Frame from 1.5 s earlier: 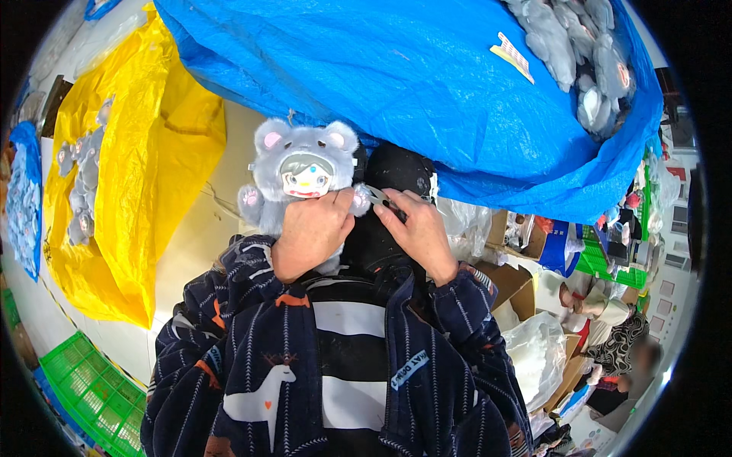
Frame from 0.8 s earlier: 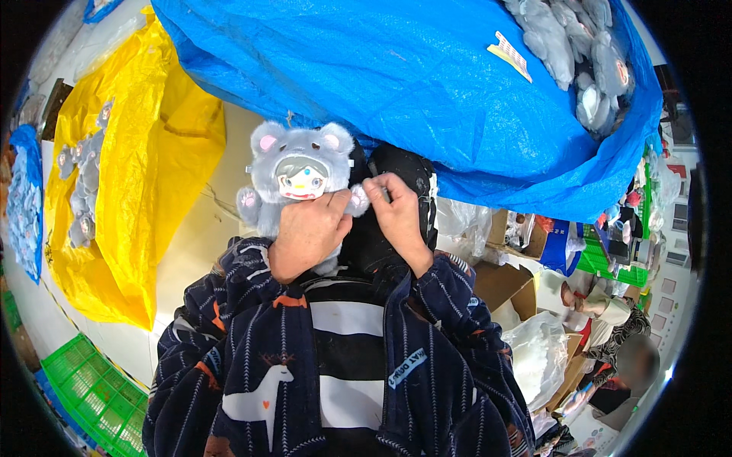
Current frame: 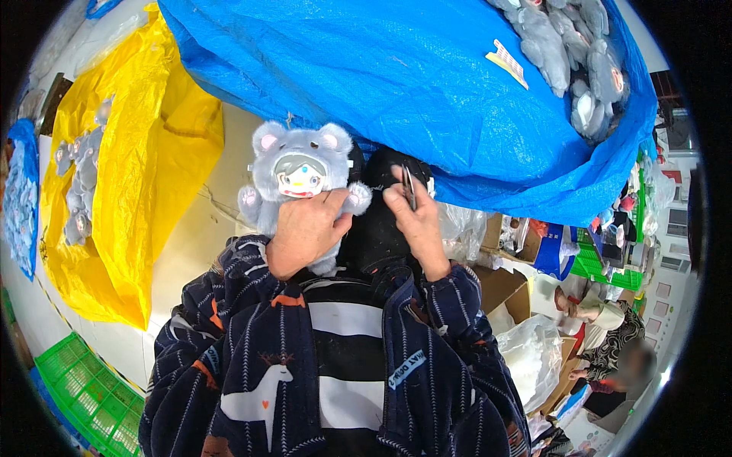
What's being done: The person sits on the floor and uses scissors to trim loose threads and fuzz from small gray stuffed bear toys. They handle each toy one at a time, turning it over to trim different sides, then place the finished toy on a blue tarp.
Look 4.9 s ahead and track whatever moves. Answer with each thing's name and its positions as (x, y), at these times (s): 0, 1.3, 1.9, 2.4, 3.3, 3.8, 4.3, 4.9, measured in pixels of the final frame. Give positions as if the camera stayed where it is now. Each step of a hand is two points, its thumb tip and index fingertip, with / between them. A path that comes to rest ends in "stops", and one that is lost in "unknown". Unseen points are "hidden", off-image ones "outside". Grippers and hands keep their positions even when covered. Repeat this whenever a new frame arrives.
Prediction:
gray plush bear toy: (301, 187) (303, 184) (298, 187) (299, 188) (300, 187) (301, 175) (322, 215) hidden
small thread snips: (409, 190) (390, 189) (378, 200) (418, 183) (425, 202) (354, 231) (399, 192) (412, 237)
left hand: (347, 215)/(345, 194) (349, 207)/(342, 197) (341, 212)/(338, 203) (345, 211)/(342, 205) (297, 234)/(259, 196) (287, 230)/(302, 222) (262, 225)/(269, 202) (238, 164)/(252, 154)
right hand: (387, 193)/(389, 181) (374, 190)/(376, 194) (365, 203)/(370, 200) (391, 188)/(385, 189) (394, 211)/(392, 231) (334, 247)/(332, 235) (384, 196)/(388, 175) (576, 127)/(582, 126)

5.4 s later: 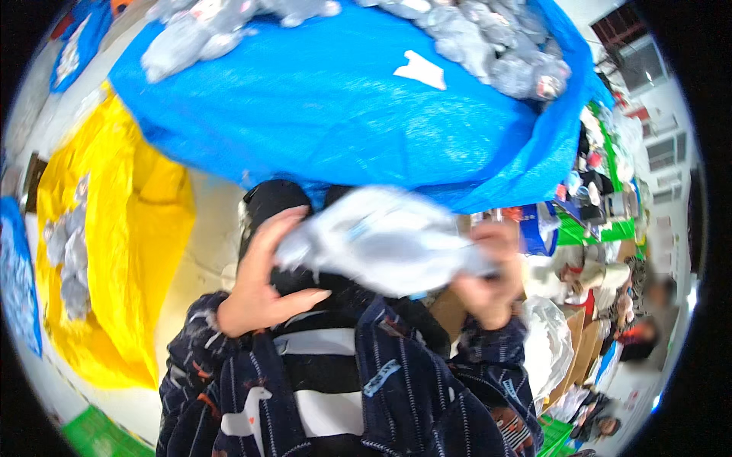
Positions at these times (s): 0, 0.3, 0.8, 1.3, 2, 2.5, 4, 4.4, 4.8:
gray plush bear toy: (387, 242) (321, 303) (332, 299) (337, 300) (347, 289) (359, 273) (346, 285) (354, 262) (314, 259)
small thread snips: (380, 292) (390, 312) (348, 290) (381, 274) (389, 303) (334, 304) (408, 257) (318, 283) (379, 216)
left hand: (314, 283)/(300, 223) (297, 301)/(296, 268) (304, 295)/(314, 280) (311, 293)/(312, 275) (326, 301)/(331, 276) (338, 297)/(338, 268) (312, 292)/(314, 274) (324, 276)/(322, 255) (296, 248)/(295, 228)
right hand: (453, 262)/(473, 244) (367, 321)/(359, 304) (347, 291)/(349, 284) (371, 303)/(371, 294) (375, 295)/(369, 282) (354, 301)/(348, 283) (387, 269)/(388, 271) (332, 286)/(338, 275) (347, 234)/(348, 222)

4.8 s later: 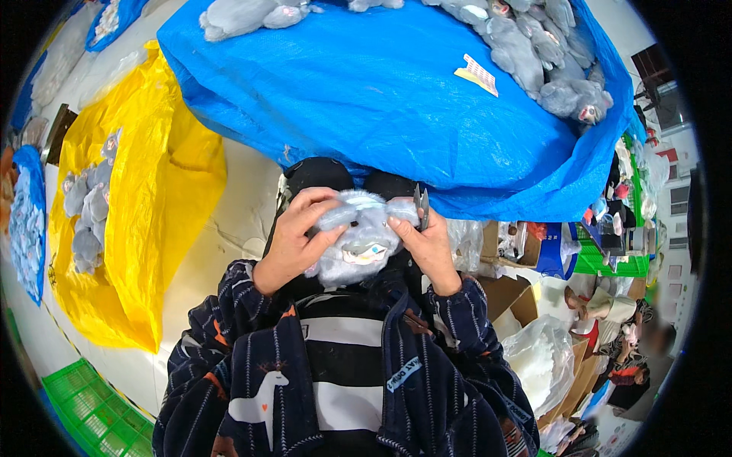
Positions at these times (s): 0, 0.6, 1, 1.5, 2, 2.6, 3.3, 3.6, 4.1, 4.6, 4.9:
small thread snips: (422, 207) (419, 190) (389, 216) (391, 225) (435, 189) (375, 222) (390, 172) (412, 187) (410, 184) (418, 211) (378, 214)
left hand: (339, 225)/(340, 205) (319, 192)/(337, 193) (320, 191)/(339, 194) (319, 190)/(339, 193) (321, 190)/(340, 193) (321, 189)/(340, 192) (320, 189)/(339, 192) (315, 186)/(335, 188) (350, 215)/(348, 183) (371, 188)/(363, 189) (369, 185)/(361, 195)
right hand: (389, 220)/(391, 208) (408, 194)/(393, 200) (381, 216)/(389, 207) (394, 221)/(389, 203) (408, 184)/(412, 180) (393, 219)/(387, 205) (387, 174)/(393, 168) (396, 188)/(394, 187) (388, 189)/(388, 197) (397, 203)/(399, 188) (378, 212)/(378, 195)

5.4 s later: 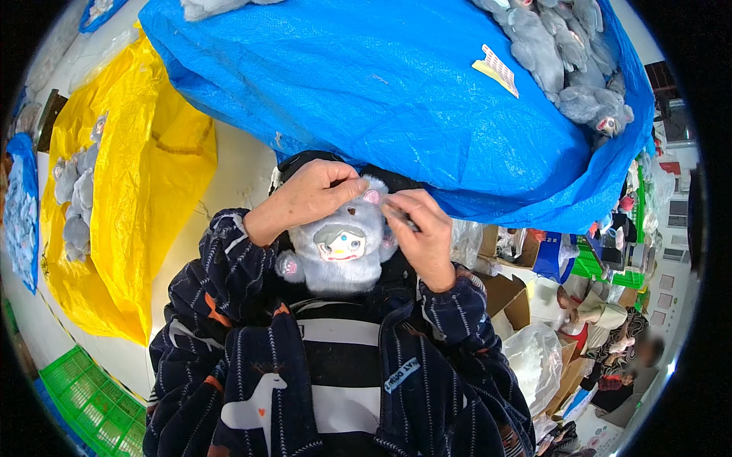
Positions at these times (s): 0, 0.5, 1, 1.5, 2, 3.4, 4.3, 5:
gray plush bear toy: (339, 243) (338, 242) (334, 241) (337, 239) (337, 228) (334, 230) (336, 229) (340, 227)
small thread snips: (401, 217) (392, 232) (396, 212) (426, 194) (406, 213) (323, 225) (357, 216) (455, 205)
left hand: (365, 185)/(353, 198) (363, 182)/(352, 194) (346, 181)/(343, 188) (346, 179)/(345, 187) (308, 265)/(299, 250) (316, 247)/(322, 241) (315, 244)/(320, 241) (313, 237)/(317, 235)
right hand: (383, 214)/(389, 203) (378, 226)/(384, 218) (381, 209)/(386, 194) (410, 190)/(415, 187) (389, 219)/(392, 201) (345, 236)/(327, 207) (334, 233)/(334, 196) (431, 208)/(434, 198)

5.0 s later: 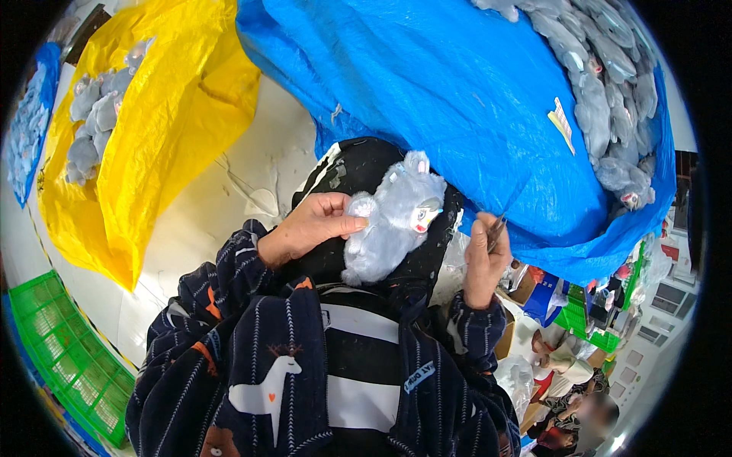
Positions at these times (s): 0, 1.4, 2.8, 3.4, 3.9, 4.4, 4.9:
gray plush bear toy: (391, 221) (419, 213) (428, 219) (429, 214) (406, 220) (406, 215) (413, 208)
small thread snips: (496, 230) (446, 247) (467, 264) (433, 264) (434, 266) (433, 272) (451, 252)
left hand: (363, 223)/(364, 222) (408, 266)/(432, 246) (381, 271)/(393, 259) (380, 253)/(374, 266) (370, 270)/(371, 281) (366, 213)/(357, 209) (399, 240)/(410, 243)
right hand: (475, 226)/(478, 218) (442, 255)/(453, 243) (465, 259)/(468, 256) (417, 265)/(408, 268) (417, 270)/(413, 274) (419, 273)/(416, 261) (437, 256)/(437, 241)

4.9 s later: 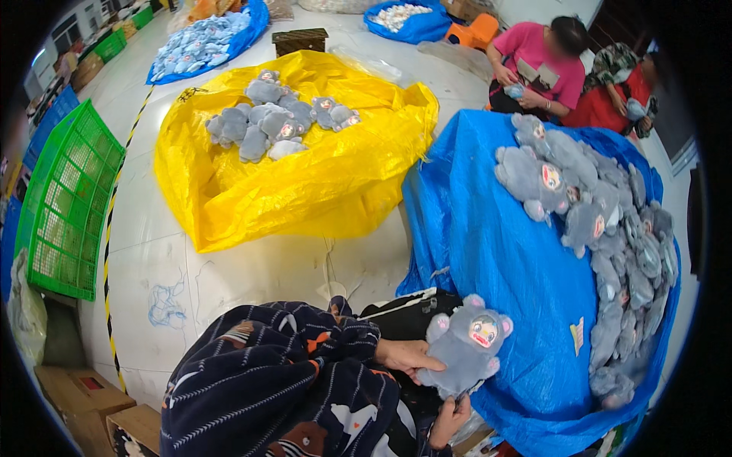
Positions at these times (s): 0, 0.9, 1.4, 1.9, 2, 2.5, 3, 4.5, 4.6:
gray plush bear toy: (467, 348) (452, 311) (462, 321) (468, 320) (468, 323) (458, 317) (381, 95) hidden hidden
gray plush bear toy: (613, 386) (613, 386) (613, 386) (613, 386) (613, 386) (613, 386) (614, 388) (448, 361) (441, 361)
small thread snips: (460, 400) hidden hidden (471, 379) (460, 370) (436, 368) hidden (487, 391) (477, 394)
left hand: (444, 366)/(443, 375) (421, 363)/(445, 348) (436, 350)/(436, 353) (451, 332)/(460, 339) (453, 335)/(462, 342) (432, 344)/(429, 344) (419, 226)/(435, 226) (441, 351)/(458, 334) (438, 348)/(454, 334)
right hand: (449, 398)/(454, 389) (434, 388)/(428, 402) (435, 364)/(436, 361) (457, 370)/(453, 363) (443, 360)/(440, 360) (432, 364)/(438, 363) (616, 382)/(625, 389) (473, 379)/(482, 373) (463, 382)/(474, 378)

